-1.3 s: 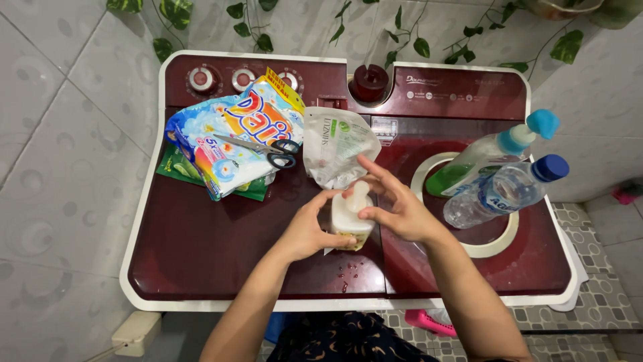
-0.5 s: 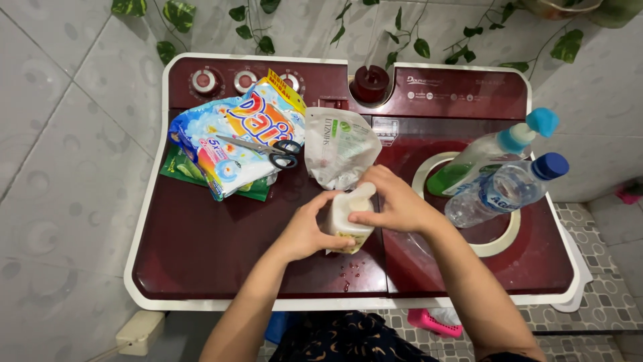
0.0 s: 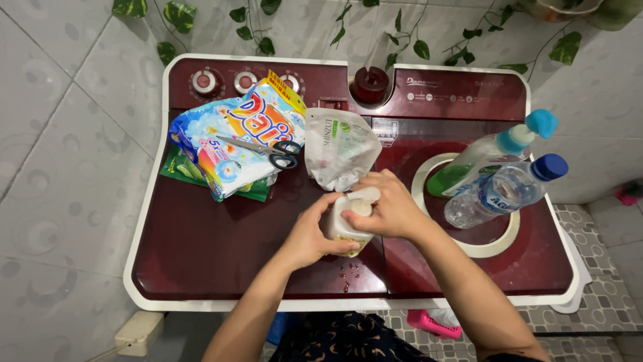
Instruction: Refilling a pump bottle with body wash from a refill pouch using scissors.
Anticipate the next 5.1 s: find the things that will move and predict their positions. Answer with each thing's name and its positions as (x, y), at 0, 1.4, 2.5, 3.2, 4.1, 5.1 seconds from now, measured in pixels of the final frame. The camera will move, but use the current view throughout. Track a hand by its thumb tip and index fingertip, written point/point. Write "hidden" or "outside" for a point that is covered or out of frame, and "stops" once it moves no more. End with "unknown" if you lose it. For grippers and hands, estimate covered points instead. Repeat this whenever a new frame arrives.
white pump bottle: (350, 222) (359, 219) (410, 223) (493, 257) (513, 209) (515, 201)
left hand: (355, 248)/(345, 198) (365, 240)/(353, 192) (416, 252)/(415, 200) (498, 282)/(500, 230) (472, 243)/(466, 223) (445, 250)/(437, 231)
right hand: (349, 219)/(355, 199) (365, 190)/(367, 199) (422, 257)/(439, 202) (503, 284)/(517, 243) (522, 231)/(537, 195) (540, 268)/(542, 246)

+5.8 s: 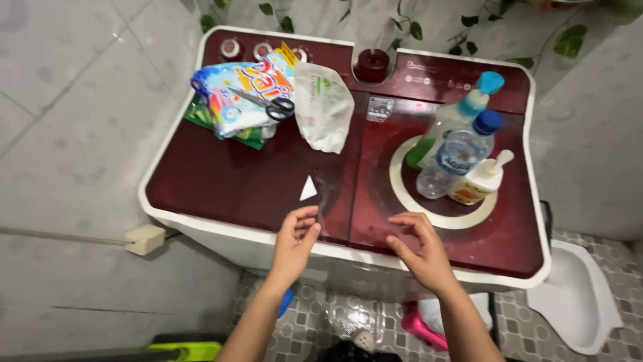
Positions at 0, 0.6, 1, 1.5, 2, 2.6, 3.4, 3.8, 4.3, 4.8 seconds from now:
white body wash refill pouch: (323, 107) (323, 107) (323, 107) (320, 97) (348, 131) (361, 144) (384, 174) (472, 235) (566, 205) (536, 166)
white triangular pouch corner: (308, 189) (308, 189) (297, 175) (290, 129) (301, 138) stops
left hand: (318, 227)/(315, 210) (306, 199)/(300, 182) (301, 183)/(300, 166) (290, 137)/(291, 131) (313, 148)/(304, 112) (352, 157)/(353, 139) (363, 161)/(366, 158) (403, 176)/(407, 176) (455, 205)/(461, 202) (483, 212)/(488, 205)
right hand: (389, 241)/(392, 221) (366, 203)/(366, 188) (344, 159)/(345, 144) (335, 114)/(342, 109) (375, 131)/(371, 131) (369, 188)/(392, 164) (400, 204)/(398, 198) (496, 256)/(488, 251) (563, 237)/(561, 229) (532, 190)/(535, 180)

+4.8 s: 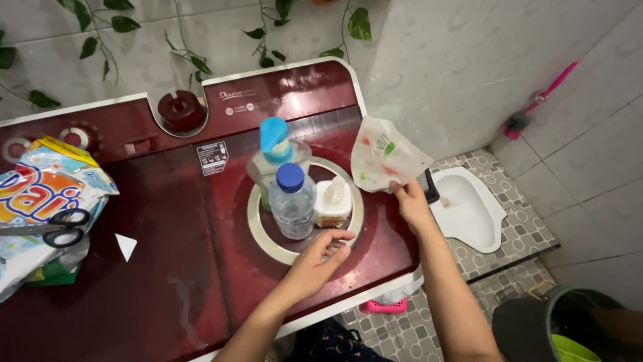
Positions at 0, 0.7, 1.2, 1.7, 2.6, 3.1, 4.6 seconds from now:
green dish soap pouch: (45, 274) (45, 274) (45, 274) (45, 274) (45, 274) (45, 274) (138, 273)
black-handled scissors: (40, 229) (40, 229) (40, 229) (40, 229) (40, 229) (40, 229) (60, 235)
left hand: (347, 251)/(351, 236) (341, 248)/(345, 233) (289, 266)/(293, 248) (171, 302)/(173, 282) (39, 320)/(44, 322) (37, 308)/(26, 308) (31, 300)/(22, 289)
right hand: (392, 181)/(392, 167) (400, 209)/(420, 181) (353, 274)/(344, 248) (241, 294)/(232, 272) (144, 301)/(137, 282) (110, 304)/(100, 288) (107, 284)/(128, 289)

